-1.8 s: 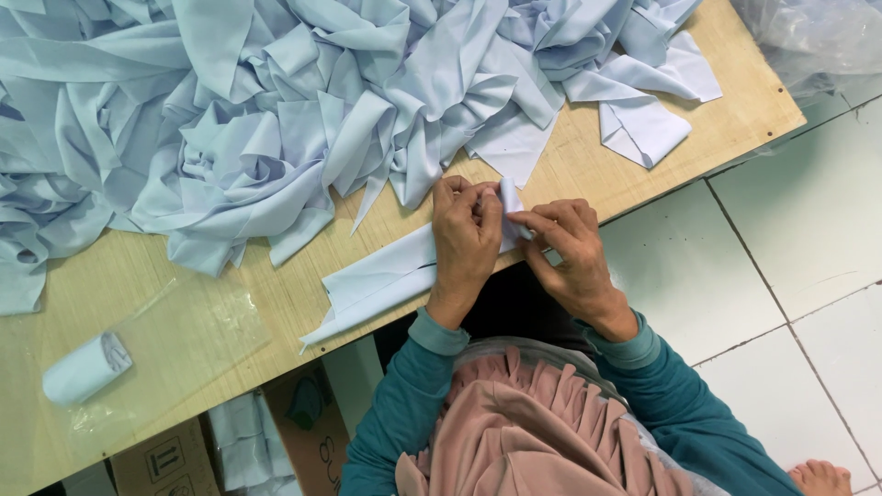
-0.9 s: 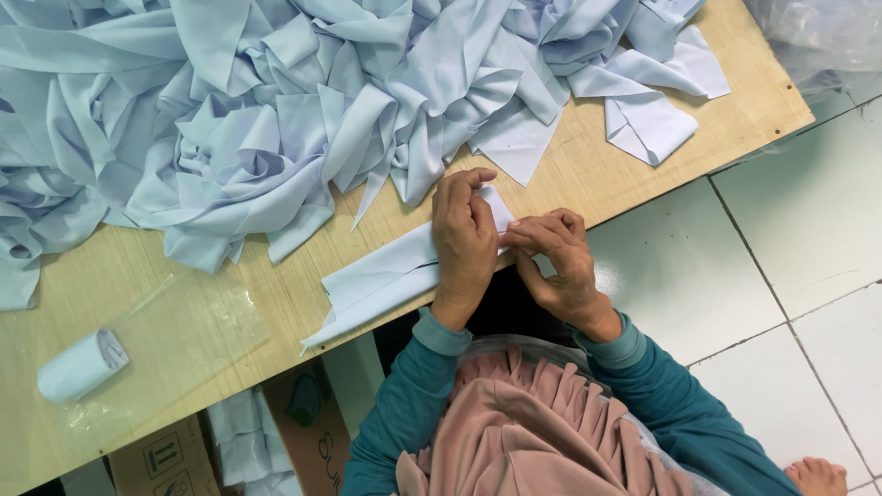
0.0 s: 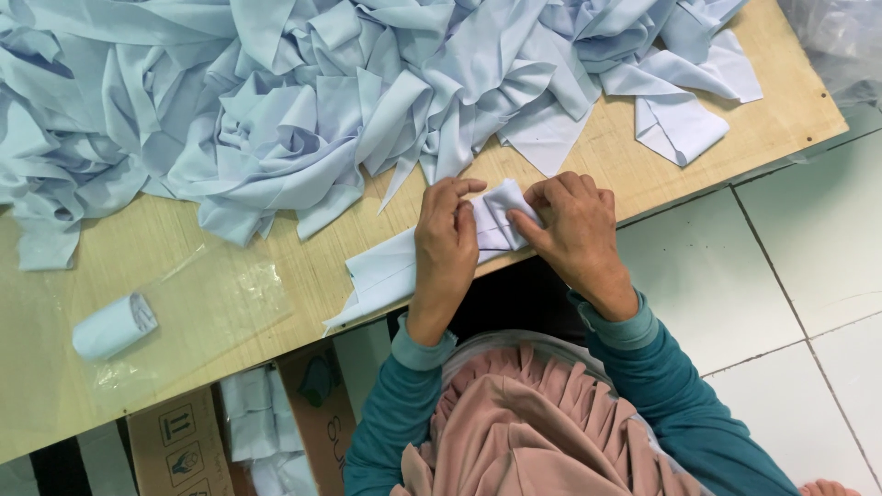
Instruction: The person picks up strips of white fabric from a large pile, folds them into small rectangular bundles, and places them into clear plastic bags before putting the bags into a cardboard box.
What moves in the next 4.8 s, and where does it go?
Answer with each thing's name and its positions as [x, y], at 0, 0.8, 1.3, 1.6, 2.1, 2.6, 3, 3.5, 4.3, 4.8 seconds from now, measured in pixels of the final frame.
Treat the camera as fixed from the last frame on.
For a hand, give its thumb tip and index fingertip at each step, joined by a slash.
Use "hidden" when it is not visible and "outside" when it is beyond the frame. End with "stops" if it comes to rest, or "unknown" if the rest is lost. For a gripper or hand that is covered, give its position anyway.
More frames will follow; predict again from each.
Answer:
narrow white fabric strip: [482, 231] [463, 223] [477, 224] [477, 224] [478, 223] [479, 224] [471, 222] [484, 203] [462, 200] [463, 207]
left hand: [461, 205]/[482, 186] [496, 232]/[494, 211] [465, 224]/[463, 198] [472, 215]/[467, 192] [468, 215]/[464, 197] [467, 214]/[463, 195] [460, 215]/[451, 181] [471, 224]/[466, 192] [475, 224]/[475, 206] [464, 224]/[460, 197]
right hand: [511, 215]/[533, 205] [514, 202]/[506, 188] [501, 231]/[482, 207] [504, 243]/[487, 210] [505, 243]/[492, 213] [486, 229]/[502, 200] [475, 228]/[492, 212] [516, 180]/[521, 164] [493, 201]/[479, 181] [480, 207]/[471, 195]

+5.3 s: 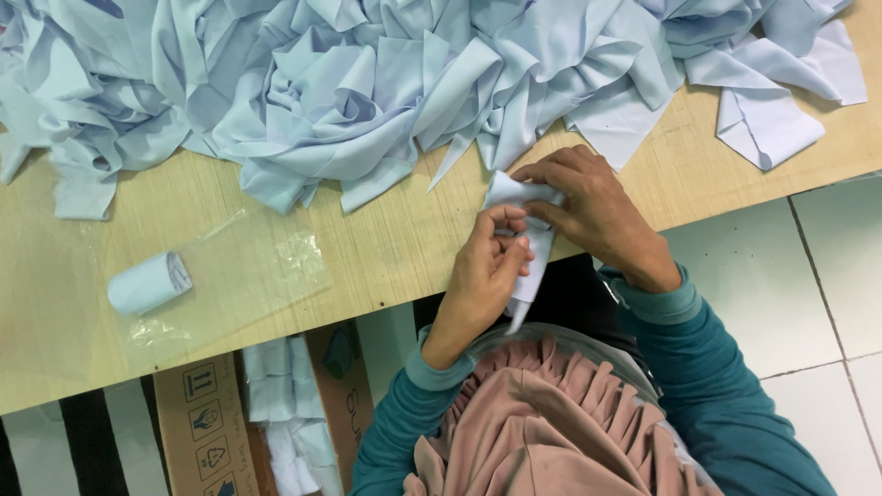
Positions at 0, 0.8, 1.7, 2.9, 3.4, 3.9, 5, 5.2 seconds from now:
narrow white fabric strip: [526, 227] [499, 218] [492, 213] [499, 218] [495, 218] [492, 216] [488, 207] [488, 206]
left hand: [519, 240]/[519, 212] [469, 198]/[476, 186] [480, 243]/[479, 195] [501, 245]/[478, 193] [500, 249]/[477, 195] [498, 247]/[477, 194] [490, 247]/[479, 195] [487, 244]/[478, 193]
right hand: [523, 208]/[517, 177] [520, 235]/[515, 215] [508, 262]/[506, 255] [550, 272]/[543, 279] [522, 254]/[519, 246] [509, 272]/[511, 247] [515, 224]/[511, 216] [513, 221]/[511, 215]

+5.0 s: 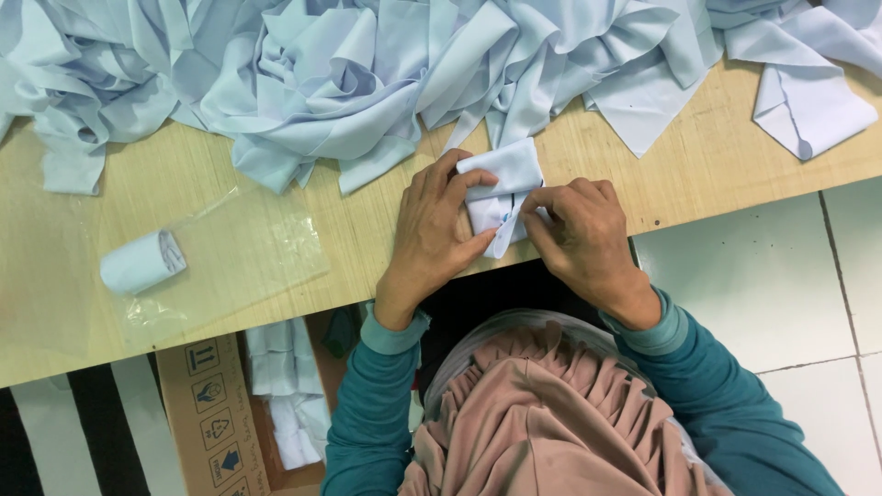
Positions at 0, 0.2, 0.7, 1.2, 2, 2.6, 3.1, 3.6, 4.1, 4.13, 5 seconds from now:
narrow white fabric strip: [502, 193] [502, 192] [501, 189] [503, 190] [500, 186] [502, 175] [494, 141] [481, 6] [476, 66] [481, 71] [496, 131]
left hand: [501, 236]/[492, 180] [499, 233]/[492, 178] [507, 227]/[493, 183] [492, 210]/[493, 179] [492, 208]/[496, 184] [496, 198]/[489, 176] [484, 153]/[465, 99] [468, 23]/[477, 12] [472, 37]/[488, 16] [478, 43]/[495, 14] [515, 101]/[517, 126]
right hand: [529, 212]/[525, 204] [528, 209]/[526, 203] [524, 205]/[522, 197] [533, 202]/[530, 194] [531, 201]/[525, 189] [525, 161]/[514, 148] [506, 162]/[490, 111] [502, 18]/outside [497, 97]/[486, 85] [508, 84]/[496, 68] [506, 86]/[488, 66]

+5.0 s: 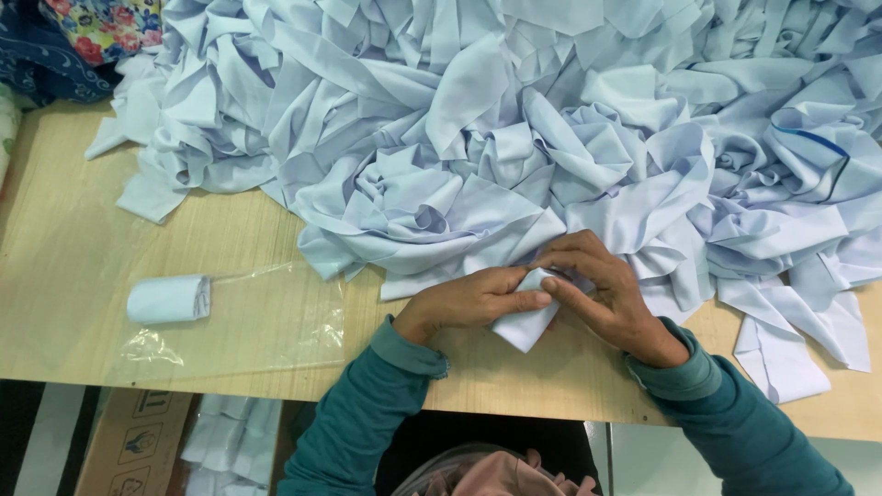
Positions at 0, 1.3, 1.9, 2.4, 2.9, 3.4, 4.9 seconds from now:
narrow white fabric strip: [528, 310] [548, 256] [430, 318] [350, 329] [317, 326] [307, 327] [279, 349]
clear plastic bag: [234, 322] [234, 322] [229, 335] [215, 344] [215, 352] [267, 340] [270, 340]
left hand: [549, 295]/[544, 310] [517, 261]/[538, 221] [322, 343]/[308, 332] [298, 339]/[299, 338] [301, 342]/[302, 335] [340, 350]/[337, 340] [235, 346]/[207, 306]
right hand: [545, 281]/[534, 260] [590, 238]/[583, 215] [466, 303]/[460, 279] [370, 320]/[376, 294] [330, 318]/[340, 293] [358, 307]/[355, 301] [285, 346]/[297, 326]

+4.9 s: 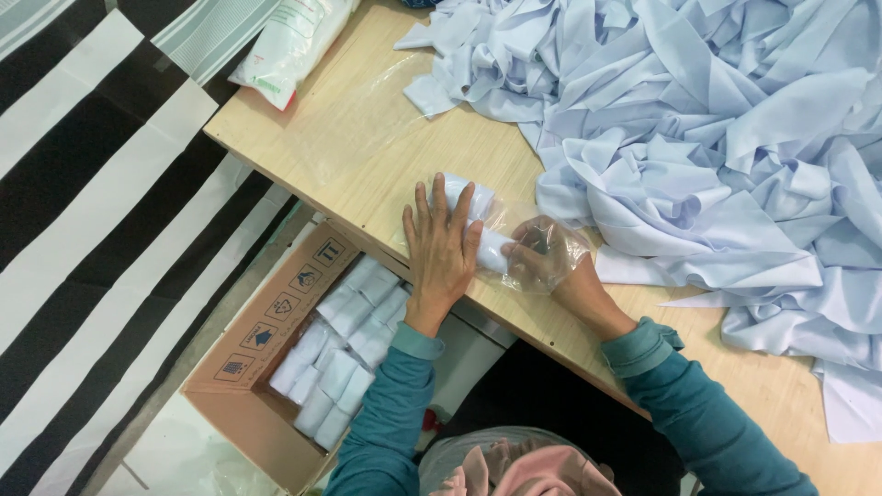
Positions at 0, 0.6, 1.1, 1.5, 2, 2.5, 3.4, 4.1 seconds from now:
narrow white fabric strip: [492, 249] [425, 209] [405, 189] stops
clear plastic bag: [496, 237] [466, 220] [447, 208] [440, 202] [461, 209] [482, 206] stops
wide white fabric piece: hidden hidden hidden hidden [881, 311] [881, 303] outside outside
left hand: [481, 224]/[472, 183] [493, 234]/[487, 191] [472, 237]/[460, 184] [465, 235]/[436, 181] [499, 256]/[484, 209] [711, 267]/[747, 232] [873, 288]/outside [855, 258]/[856, 251]
right hand: [502, 249]/[514, 239] [483, 253]/[483, 228] [458, 231]/[447, 236] [462, 229]/[455, 188] [630, 277]/[610, 246] outside outside outside

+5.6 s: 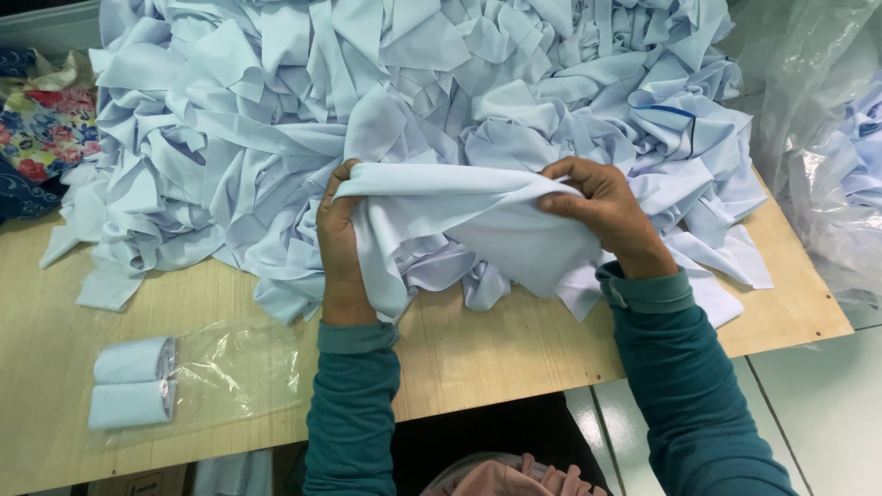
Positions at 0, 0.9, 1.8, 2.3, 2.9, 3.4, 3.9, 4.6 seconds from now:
wide white fabric piece: [469, 218] [457, 288] [484, 342] [477, 356] [472, 357] [479, 357] [496, 356] [496, 348]
left hand: [385, 184]/[383, 167] [377, 317]/[385, 263] [341, 350]/[344, 343] [330, 410]/[337, 393] [385, 414]/[370, 402] [362, 382]/[347, 360] [390, 347]/[382, 339] [379, 334]/[373, 332]
right hand: [543, 200]/[545, 182] [577, 225]/[574, 225] [591, 348]/[587, 352] [619, 377]/[607, 372] [587, 347]/[587, 336] [587, 344]/[588, 334] [578, 294]/[604, 287] [596, 271]/[581, 262]

